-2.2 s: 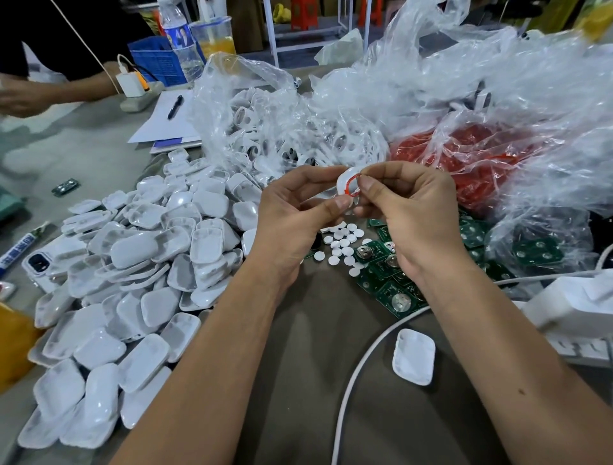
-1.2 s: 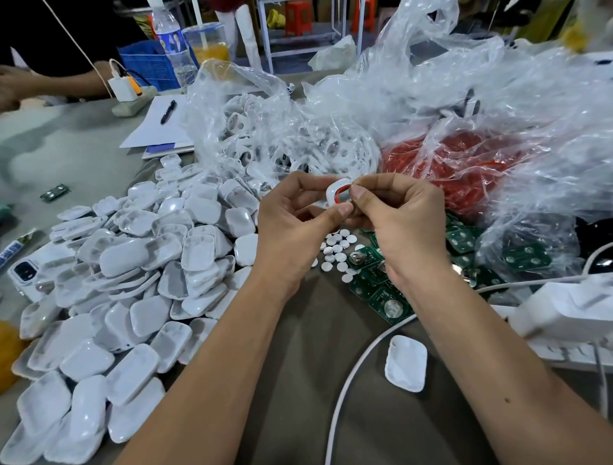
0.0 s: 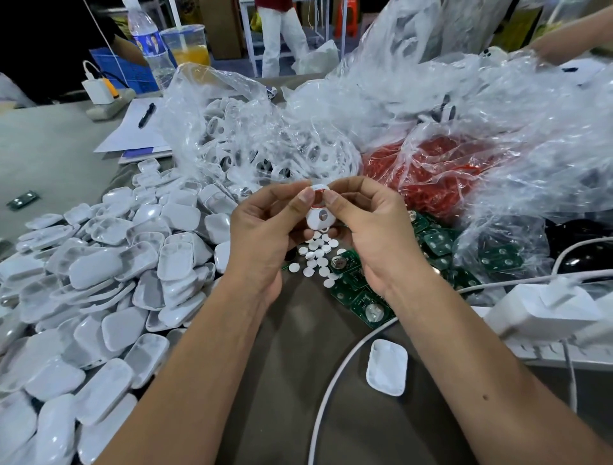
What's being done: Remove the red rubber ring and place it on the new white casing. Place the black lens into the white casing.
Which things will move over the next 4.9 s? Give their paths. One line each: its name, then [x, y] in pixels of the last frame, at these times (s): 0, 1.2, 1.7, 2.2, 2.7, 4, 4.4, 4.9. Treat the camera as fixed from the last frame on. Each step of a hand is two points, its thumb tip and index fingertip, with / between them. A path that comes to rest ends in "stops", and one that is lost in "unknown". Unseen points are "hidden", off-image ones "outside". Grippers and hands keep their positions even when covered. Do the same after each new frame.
white plastic casing with oval opening: [320, 208] [323, 209] [321, 215] [278, 200] [269, 196] [290, 199] [294, 206] [287, 199]
red rubber ring: [319, 196] [322, 202] [319, 206] [278, 190] [271, 190] [298, 194] [305, 202] [291, 194]
black oval lens: hidden hidden hidden [287, 254] [287, 254] [322, 196] stops
left hand: [313, 195]/[315, 190] [322, 207]/[316, 200] [315, 215]/[313, 201] [266, 188]/[276, 182] [279, 198]/[276, 176] [311, 208]/[310, 175] [320, 215]/[315, 180] [306, 215]/[296, 178]
right hand: [322, 196]/[327, 193] [327, 203]/[329, 194] [323, 208]/[325, 201] [324, 217]/[320, 222] [287, 265]/[284, 245] [332, 194]/[320, 198] [327, 196]/[326, 200] [331, 204]/[331, 196]

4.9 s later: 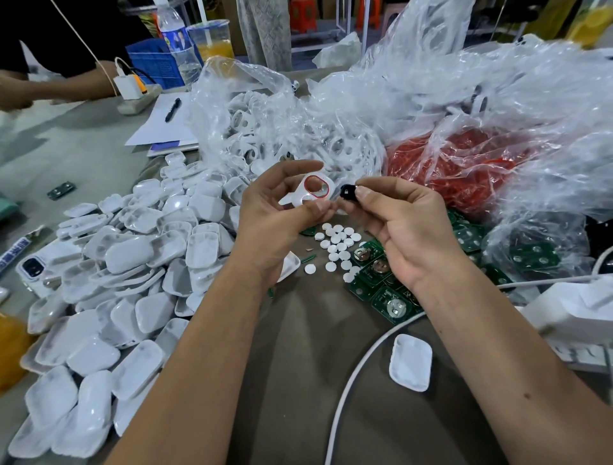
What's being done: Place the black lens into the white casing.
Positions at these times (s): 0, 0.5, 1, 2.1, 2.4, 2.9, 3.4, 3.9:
white plastic casing with oval opening: [312, 191] [332, 198] [340, 202] [350, 184] [330, 186] [332, 188] [310, 178] [281, 192]
red rubber ring: [316, 186] [338, 194] [347, 196] [354, 185] hidden hidden hidden hidden
black oval lens: [349, 193] [341, 195] [347, 196] [356, 185] [347, 184] [331, 184] [314, 183] [285, 199]
left hand: [330, 207]/[322, 170] [345, 216]/[345, 178] [350, 214]/[353, 178] [344, 198]/[335, 182] [326, 175]/[339, 181] [334, 190]/[336, 184] [305, 177]/[310, 169] [288, 199]/[301, 186]
right hand: [356, 197]/[356, 189] [350, 190]/[354, 193] [340, 200]/[363, 192] [361, 179]/[371, 167] [336, 192]/[342, 178] [352, 182]/[350, 179] [345, 184]/[356, 173] [303, 269]/[309, 266]

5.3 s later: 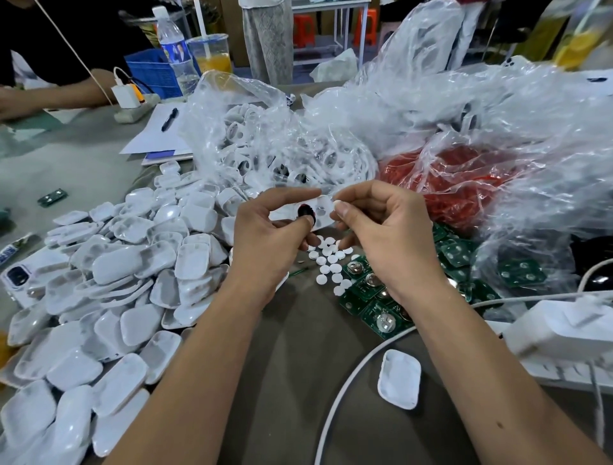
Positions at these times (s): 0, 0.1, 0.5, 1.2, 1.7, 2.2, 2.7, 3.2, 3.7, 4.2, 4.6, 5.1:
white plastic casing with oval opening: [316, 211] [317, 211] [322, 215] [331, 212] [335, 212] [335, 215] [328, 213] [330, 216] stops
black oval lens: [306, 214] [307, 214] [318, 217] [323, 216] stops
left hand: [309, 220]/[321, 191] [310, 220]/[323, 191] [319, 223]/[330, 195] [326, 223]/[336, 192] [327, 223]/[336, 193] [327, 225]/[337, 197] [323, 223]/[331, 195] [324, 225]/[336, 198] stops
right hand: [337, 209]/[337, 203] [335, 209]/[335, 204] [334, 213]/[336, 210] [336, 211]/[351, 209] [334, 212]/[352, 200] [337, 215]/[353, 204] [347, 211]/[344, 203] [337, 218]/[347, 201] [333, 220]/[341, 201] [337, 219]/[341, 201] [336, 217]/[341, 199] [339, 215]/[345, 204]

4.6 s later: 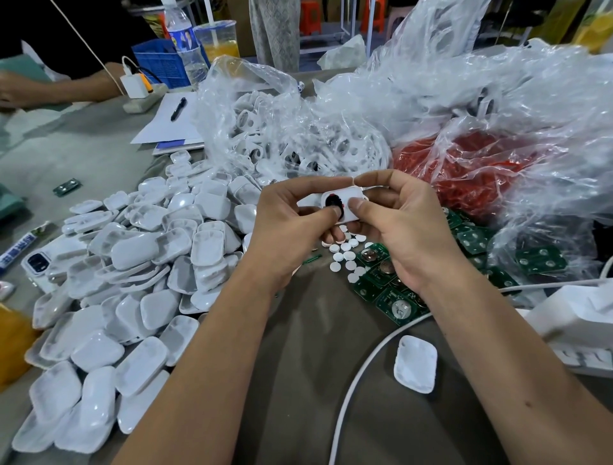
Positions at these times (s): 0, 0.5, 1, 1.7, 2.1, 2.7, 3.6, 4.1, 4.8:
white plastic casing with oval opening: [343, 204] [347, 203] [352, 201] [359, 207] [360, 205] [343, 184] [338, 182] [335, 180] [329, 182]
black oval lens: [334, 205] [338, 206] [343, 207] [357, 216] [359, 214] [345, 191] [342, 188] [341, 186] [334, 187]
left hand: [336, 214]/[351, 186] [338, 215]/[350, 188] [339, 194]/[353, 184] [345, 201]/[364, 207] [346, 200]/[368, 202] [332, 186]/[341, 182] [335, 183]/[342, 170] [333, 182]/[334, 168] [330, 182]/[342, 168]
right hand: [351, 204]/[356, 186] [353, 202]/[359, 191] [354, 199]/[363, 188] [358, 201]/[360, 183] [353, 199]/[363, 176] [363, 165]/[349, 183] [350, 173]/[342, 166] [348, 178]/[339, 168] [342, 185]/[333, 172]

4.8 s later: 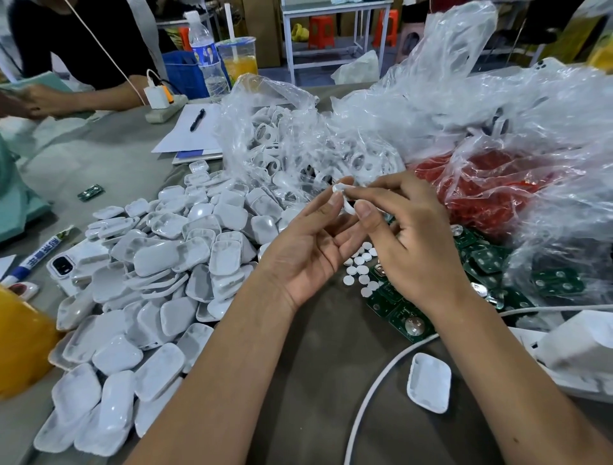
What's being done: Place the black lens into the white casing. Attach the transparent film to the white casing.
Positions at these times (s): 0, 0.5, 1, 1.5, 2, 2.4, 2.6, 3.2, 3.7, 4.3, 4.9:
white plastic casing with oval opening: [347, 198] [350, 188] [382, 167] [388, 171] [386, 172] [381, 169] [381, 168] [388, 170] [374, 181] [347, 220] [346, 216]
black oval lens: [351, 203] [354, 193] [387, 172] [391, 177] [389, 177] [384, 174] [384, 174] [393, 174] [381, 184] [353, 221] [356, 220]
small white round button: hidden [345, 183] [377, 162] [384, 166] [381, 166] [377, 163] [376, 163] [384, 166] [363, 190] [337, 219] [337, 215]
transparent film: hidden hidden hidden hidden hidden hidden hidden hidden [456, 119] [371, 178] [361, 203]
left hand: [347, 198]/[359, 184] [343, 188]/[349, 180] [379, 171]/[375, 169] [382, 172]/[385, 160] [379, 170]/[385, 157] [374, 169]/[379, 162] [375, 169]/[380, 162] [386, 175]/[391, 155] [373, 189]/[376, 167] [349, 241]/[344, 210] [352, 241]/[344, 203]
right hand: [359, 201]/[351, 188] [376, 191]/[373, 177] [502, 61]/[518, 77] [480, 116]/[458, 127] [433, 68]/[464, 59] [429, 156]/[418, 151] [432, 160]/[441, 155] [441, 118]/[442, 121] [466, 102]/[462, 105] [377, 184]/[381, 181] [372, 196]/[374, 197]

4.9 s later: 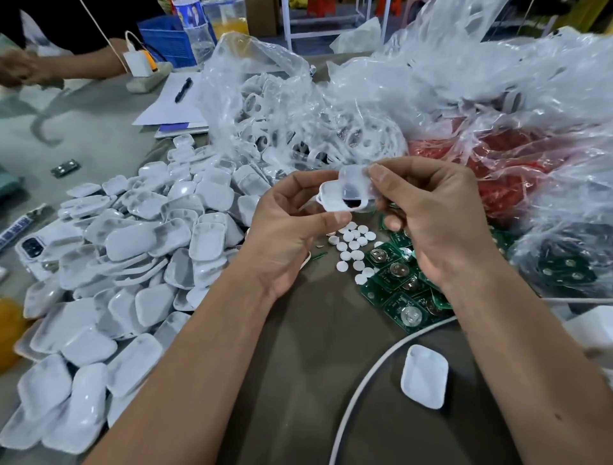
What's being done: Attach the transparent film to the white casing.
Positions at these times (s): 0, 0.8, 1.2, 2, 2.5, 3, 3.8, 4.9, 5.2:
transparent film: [357, 182] [348, 198] [347, 198] [351, 196] [349, 205] [350, 205] [345, 193] [353, 199] [352, 199]
left hand: [347, 225]/[339, 182] [354, 230]/[342, 189] [356, 230]/[344, 189] [354, 223]/[346, 182] [358, 230]/[351, 184] [363, 229]/[355, 188] [331, 187]/[361, 176] [340, 194]/[360, 183] [340, 195]/[358, 188]
right hand: [370, 175]/[372, 176] [354, 186]/[364, 187] [353, 186]/[362, 189] [365, 186]/[368, 180] [351, 213]/[354, 204] [348, 208]/[350, 198] [371, 180]/[371, 176] [352, 215]/[360, 208] [351, 216]/[360, 209]

